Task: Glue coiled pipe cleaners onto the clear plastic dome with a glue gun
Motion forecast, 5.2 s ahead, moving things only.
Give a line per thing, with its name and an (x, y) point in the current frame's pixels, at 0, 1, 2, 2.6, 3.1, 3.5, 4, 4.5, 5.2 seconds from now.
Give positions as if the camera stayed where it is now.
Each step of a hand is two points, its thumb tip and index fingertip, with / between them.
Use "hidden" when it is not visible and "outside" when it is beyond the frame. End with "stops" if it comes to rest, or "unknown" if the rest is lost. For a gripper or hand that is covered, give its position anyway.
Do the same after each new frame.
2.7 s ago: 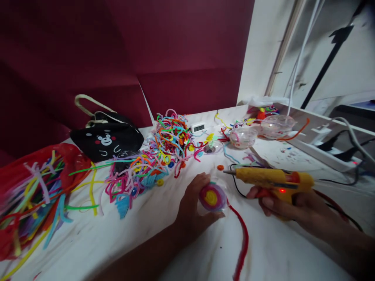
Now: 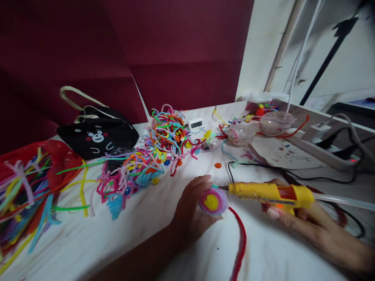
left hand: (221, 218)/(211, 186) (222, 217)/(212, 187) (224, 219)/(213, 189) (224, 220)/(213, 191) (224, 220)/(213, 191) (223, 220)/(214, 193) stops
right hand: (265, 213)/(259, 208) (268, 214)/(264, 210) (267, 214)/(263, 206) (267, 217)/(262, 213) (268, 217)/(264, 216) (268, 219)/(262, 211) (268, 220)/(265, 214) (268, 219)/(265, 216) (269, 217)/(268, 216)

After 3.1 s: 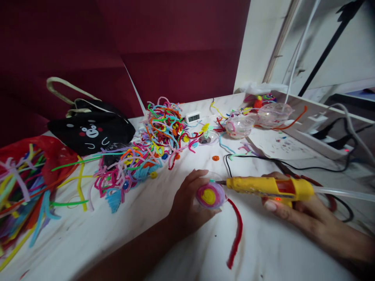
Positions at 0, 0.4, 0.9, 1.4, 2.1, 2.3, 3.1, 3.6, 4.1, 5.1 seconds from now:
clear plastic dome with coiled pipe cleaners: (210, 196) (209, 197) (209, 197) (209, 198) (209, 198) (206, 194) (192, 179) (193, 179) (190, 178) (211, 198)
red pipe cleaner: (240, 229) (240, 229) (240, 229) (240, 229) (240, 229) (240, 229) (240, 229) (240, 229) (242, 245) (252, 224)
left hand: (221, 209)/(210, 182) (219, 210)/(211, 184) (219, 209)/(210, 185) (219, 210)/(210, 187) (219, 210)/(210, 187) (218, 208)/(207, 183) (207, 191)/(189, 168) (206, 189)/(188, 168) (203, 188)/(187, 168) (212, 203)/(212, 191)
right hand: (263, 206)/(260, 205) (263, 207)/(258, 200) (263, 208)/(260, 203) (263, 207)/(260, 205) (264, 205)/(263, 205) (264, 204)/(263, 203) (270, 201)/(268, 197) (238, 189)/(234, 188) (211, 199)/(214, 208) (229, 190)/(223, 192)

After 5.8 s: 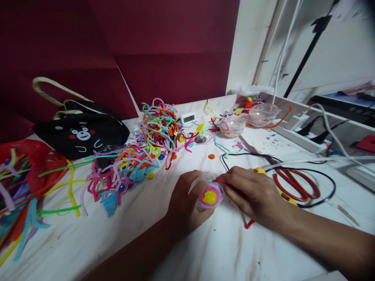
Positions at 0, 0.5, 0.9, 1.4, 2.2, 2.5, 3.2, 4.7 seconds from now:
clear plastic dome with coiled pipe cleaners: (210, 194) (209, 194) (209, 194) (208, 195) (205, 190) (204, 189) (201, 188) (200, 186)
red pipe cleaner: (249, 223) (247, 225) (248, 223) (253, 227) (254, 233) (251, 231) (251, 233) (227, 224)
left hand: (210, 198)/(209, 186) (209, 198)/(209, 187) (208, 198)/(209, 187) (208, 198)/(209, 187) (208, 198)/(206, 182) (208, 197)/(203, 179) (209, 195)/(202, 177) (204, 196)/(198, 181)
right hand: (225, 188)/(218, 187) (226, 191)/(216, 189) (226, 192)/(215, 188) (224, 191)/(216, 192) (226, 188)/(213, 184) (227, 189)/(214, 184) (225, 190)/(210, 186) (213, 199)/(207, 194)

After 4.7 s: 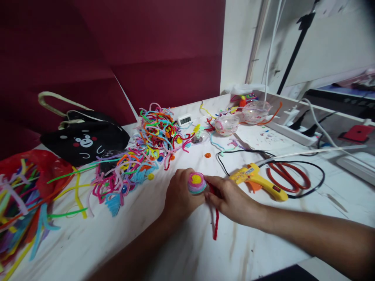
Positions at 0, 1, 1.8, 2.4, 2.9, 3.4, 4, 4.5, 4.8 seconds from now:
red pipe cleaner: (217, 215) (218, 213) (218, 214) (216, 219) (217, 221) stops
left hand: (201, 193)/(195, 179) (205, 196)/(194, 181) (205, 197)/(193, 181) (203, 196)/(192, 183) (198, 204)/(193, 190) (198, 209)/(194, 184) (197, 208)/(193, 183) (198, 210)/(199, 175) (200, 207)/(201, 178)
right hand: (208, 195)/(202, 191) (209, 194)/(202, 193) (208, 197)/(199, 193) (200, 192)/(203, 194) stops

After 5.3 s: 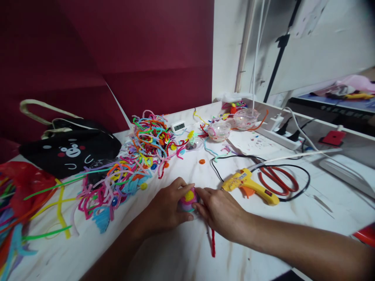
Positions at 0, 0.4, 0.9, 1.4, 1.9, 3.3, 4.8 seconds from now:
red pipe cleaner: (213, 236) (214, 238) (219, 225) (220, 233) (217, 236) (207, 215) hidden
right hand: (196, 204)/(196, 203) (200, 209)/(197, 201) (210, 211)/(204, 200) (207, 209)/(204, 209) (206, 213)/(205, 216) (204, 219)/(200, 208) (216, 224)/(205, 213)

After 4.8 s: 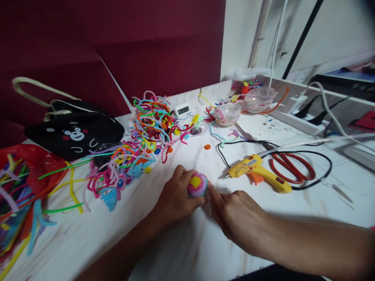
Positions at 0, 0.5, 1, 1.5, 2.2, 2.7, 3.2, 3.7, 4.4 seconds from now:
yellow hot glue gun: (254, 166) (254, 166) (254, 166) (254, 166) (254, 166) (253, 165) (254, 167) (256, 150) (251, 154)
red pipe cleaner: hidden (218, 217) (215, 215) (211, 222) (195, 227) (207, 192) (207, 192) (207, 194) (207, 191)
left hand: (202, 200)/(200, 178) (206, 204)/(201, 178) (206, 203)/(201, 181) (208, 201)/(201, 186) (204, 193)/(200, 181) (204, 195)/(200, 181) (204, 200)/(202, 181) stops
right hand: (220, 208)/(209, 197) (220, 204)/(210, 201) (220, 209)/(214, 212) (220, 219)/(209, 212) (216, 233)/(197, 200) (258, 181)/(252, 174) (265, 177)/(268, 180) (262, 171)/(262, 162) (238, 171)/(239, 164)

